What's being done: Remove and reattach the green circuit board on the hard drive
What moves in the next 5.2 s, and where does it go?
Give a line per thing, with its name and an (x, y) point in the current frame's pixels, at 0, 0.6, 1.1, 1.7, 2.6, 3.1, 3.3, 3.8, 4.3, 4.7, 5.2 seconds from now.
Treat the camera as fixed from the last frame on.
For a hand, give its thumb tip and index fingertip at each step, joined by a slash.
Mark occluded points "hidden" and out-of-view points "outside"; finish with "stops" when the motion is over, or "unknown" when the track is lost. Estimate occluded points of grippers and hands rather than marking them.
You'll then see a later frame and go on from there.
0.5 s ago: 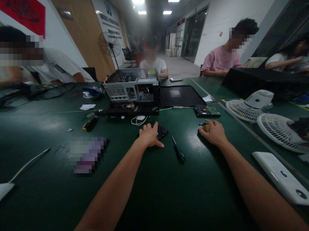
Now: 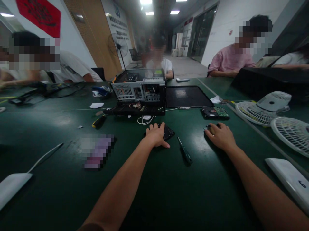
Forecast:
black hard drive: (164, 133) (164, 133) (164, 133) (164, 133) (164, 133) (164, 133) (164, 133) (164, 133) (164, 133) (164, 138) (173, 142)
green circuit board with yellow underside: (211, 129) (210, 128) (212, 128) (227, 128) (229, 125) (230, 123) (217, 120) (216, 128) (216, 130) (227, 125) (216, 131)
left hand: (170, 147)/(164, 121) (171, 147)/(164, 121) (170, 147)/(164, 122) (171, 146)/(164, 122) (170, 147)/(164, 123) (170, 146)/(164, 123) (171, 147)/(164, 123) (171, 147)/(164, 121) (170, 144)/(163, 121) (167, 148)/(167, 122) (174, 156)/(180, 128)
right hand: (206, 129)/(210, 123) (205, 129)/(212, 122) (206, 128)/(213, 120) (228, 124)/(233, 118) unknown

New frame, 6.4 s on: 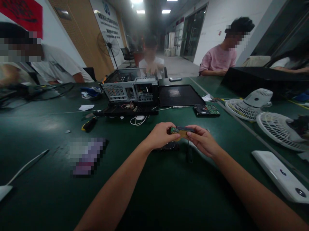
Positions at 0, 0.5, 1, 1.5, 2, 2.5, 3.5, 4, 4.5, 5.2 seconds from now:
green circuit board with yellow underside: (182, 133) (180, 133) (179, 136) (177, 137) (174, 137) (175, 139) (172, 139) stops
left hand: (179, 135)/(177, 133) (180, 135)/(181, 132) (178, 135)/(178, 127) (174, 138)/(175, 134) (173, 139)/(174, 133) (173, 140)/(175, 134) (171, 140)/(172, 133) stops
right hand: (189, 132)/(188, 126) (189, 130)/(185, 127) (182, 139)/(186, 123) (181, 143)/(183, 124) (180, 146)/(179, 125) (180, 146)/(178, 127) (179, 145)/(175, 135) (178, 146)/(174, 136) stops

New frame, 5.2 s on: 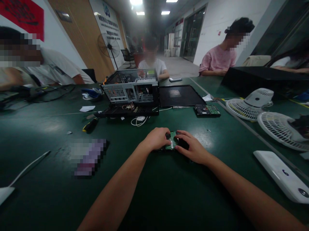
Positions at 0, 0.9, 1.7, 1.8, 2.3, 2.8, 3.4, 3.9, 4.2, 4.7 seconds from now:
black hard drive: (164, 146) (166, 145) (168, 145) (168, 145) (162, 141) (165, 142) (166, 142) (169, 142) stops
green circuit board with yellow underside: (171, 141) (173, 141) (174, 141) (175, 142) (174, 139) (174, 137) (176, 139) (180, 142) stops
green-handled screwdriver: (190, 157) (190, 157) (190, 139) (190, 140) (219, 126) (219, 128) (216, 128) (189, 136) (188, 137) (192, 133)
left hand: (170, 143)/(171, 135) (171, 143)/(174, 141) (172, 142)/(170, 142) (173, 144)/(170, 143) (184, 145)/(180, 139) (179, 151)/(179, 140) (186, 159)/(182, 145) (185, 157)/(185, 151) stops
right hand: (177, 147)/(174, 138) (183, 137)/(181, 133) (189, 142)/(189, 139) (189, 142)/(189, 140) (216, 128)/(217, 126) (213, 128)/(213, 129) (211, 129)/(212, 130) (183, 137)/(183, 136) (182, 137)/(183, 136) (187, 135)/(188, 131)

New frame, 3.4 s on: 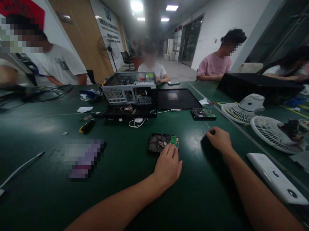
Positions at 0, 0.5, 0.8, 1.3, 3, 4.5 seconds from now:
green circuit board with yellow underside: (173, 141) (177, 144) (176, 144) (177, 144) (181, 147) (182, 147)
green-handled screwdriver: (211, 131) (186, 138) (185, 139) (189, 135) hidden (192, 133)
left hand: (182, 160)/(179, 147) (181, 159)/(182, 153) (182, 159)/(182, 153) (182, 159)/(182, 153) (185, 164)/(186, 153) (185, 163)/(186, 152)
right hand: (207, 131)/(208, 133) (180, 139)/(181, 138) (180, 139)/(180, 138) (184, 137)/(185, 134) unknown

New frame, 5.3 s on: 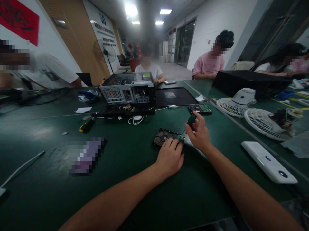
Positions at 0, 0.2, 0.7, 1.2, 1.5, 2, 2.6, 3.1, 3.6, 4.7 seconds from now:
right hand: (186, 126)/(193, 111) (186, 126)/(193, 111) (183, 127)/(189, 113) (187, 126)/(193, 115) (186, 126)/(191, 116) (184, 126)/(190, 116) (187, 124)/(191, 116) (187, 125)/(192, 118) (184, 126)/(190, 117) (187, 125)/(192, 117)

